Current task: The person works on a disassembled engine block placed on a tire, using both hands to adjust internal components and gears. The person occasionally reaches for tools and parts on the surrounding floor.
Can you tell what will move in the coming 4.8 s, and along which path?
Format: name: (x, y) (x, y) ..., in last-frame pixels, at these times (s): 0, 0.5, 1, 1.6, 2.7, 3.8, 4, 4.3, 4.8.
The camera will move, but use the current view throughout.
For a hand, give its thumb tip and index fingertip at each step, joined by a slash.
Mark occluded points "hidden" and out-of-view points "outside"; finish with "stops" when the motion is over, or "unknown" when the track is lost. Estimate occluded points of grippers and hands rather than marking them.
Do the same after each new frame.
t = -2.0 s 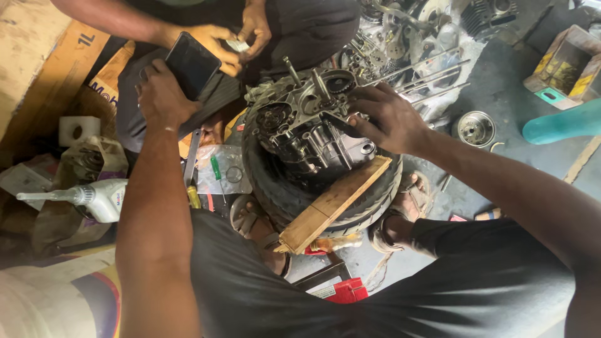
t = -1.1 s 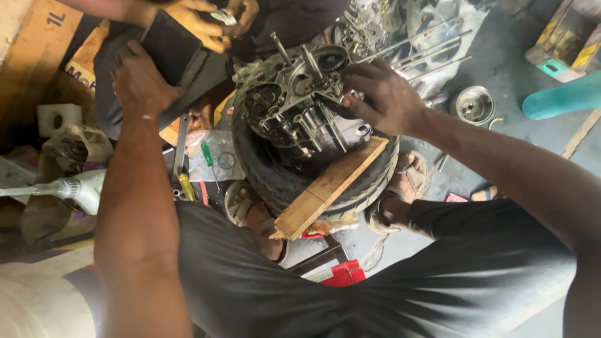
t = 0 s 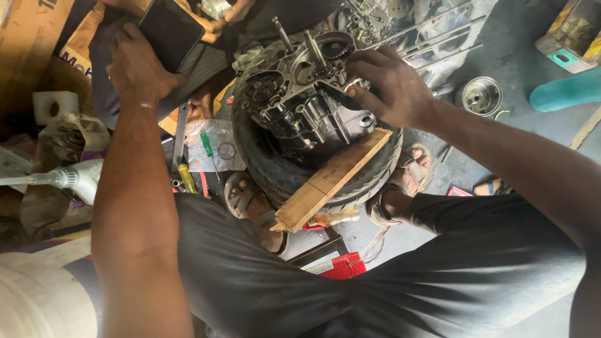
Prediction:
left hand: (184, 79)/(133, 33) (184, 77)/(133, 32) (183, 78)/(133, 32) (183, 74)/(127, 27) stops

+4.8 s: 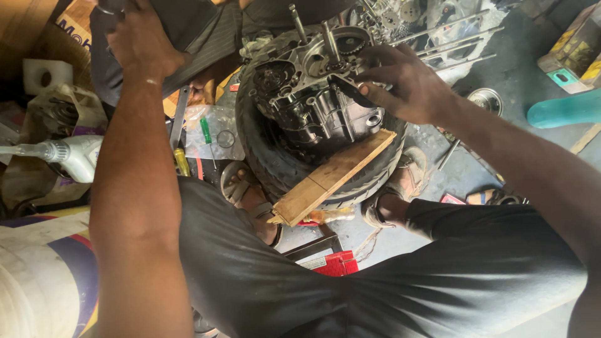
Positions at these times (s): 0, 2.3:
left hand: (184, 59)/(135, 0) (170, 61)/(132, 35)
right hand: (366, 90)/(361, 79) (377, 84)/(380, 82)

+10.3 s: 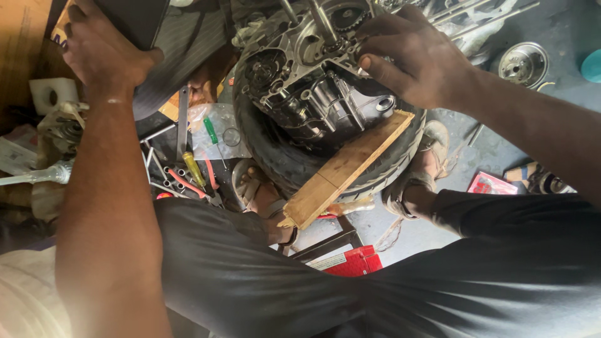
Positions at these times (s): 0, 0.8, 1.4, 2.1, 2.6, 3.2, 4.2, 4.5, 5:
black smartphone: (132, 10) (132, 6) (136, 7) (139, 22) (139, 23) (138, 24) (122, 35) (90, 43) (85, 61)
left hand: (157, 56)/(85, 4) (157, 54)/(83, 2) (157, 57)/(85, 4) (158, 54)/(104, 28) (157, 52)/(102, 24) (155, 54)/(98, 22) (138, 58)/(90, 38) (116, 72)/(38, 41) (112, 86)/(47, 64)
right hand: (368, 61)/(366, 53) (369, 61)/(368, 54) (368, 60)/(367, 54) (367, 63)/(368, 52) (367, 63)/(370, 55) (368, 62)/(368, 53) (390, 53)/(383, 56) (389, 46)/(381, 48) (386, 37)/(379, 34)

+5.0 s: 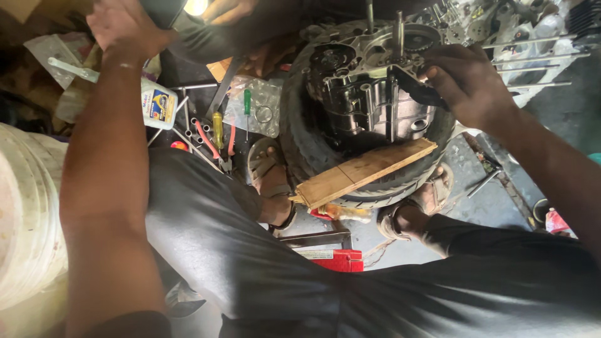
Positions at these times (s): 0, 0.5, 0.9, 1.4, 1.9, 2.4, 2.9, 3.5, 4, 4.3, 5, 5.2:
black smartphone: (161, 7) (163, 12) (151, 12) (133, 10) (126, 13) (110, 13) (114, 13) (119, 16) (122, 20) (124, 19) stops
left hand: (174, 36)/outside (176, 37)/(130, 1) (172, 46)/(112, 3) (156, 41)/outside (154, 45)/outside (135, 37)/outside (131, 25)/(80, 1) (133, 37)/(76, 8) (138, 42)/(83, 9) (137, 44)/(88, 16) (142, 43)/(92, 16) (132, 41)/(87, 8)

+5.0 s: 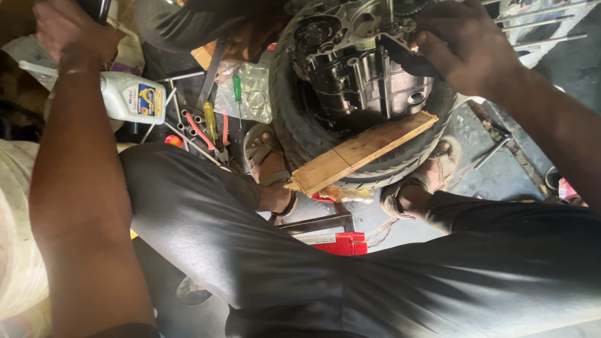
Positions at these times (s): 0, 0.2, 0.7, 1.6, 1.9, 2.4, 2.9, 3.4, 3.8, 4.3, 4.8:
black smartphone: (94, 6) (92, 2) outside outside (103, 4) (105, 3) (106, 4) (107, 3) (106, 6) (106, 9) (108, 12)
left hand: (116, 33)/(58, 6) (105, 30)/outside (114, 26)/outside (106, 25)/outside (109, 26)/(74, 9) (114, 24)/outside (115, 28)/(72, 2) (113, 27)/(77, 9) (114, 28)/(73, 7) (113, 31)/(73, 14) (114, 33)/(81, 12)

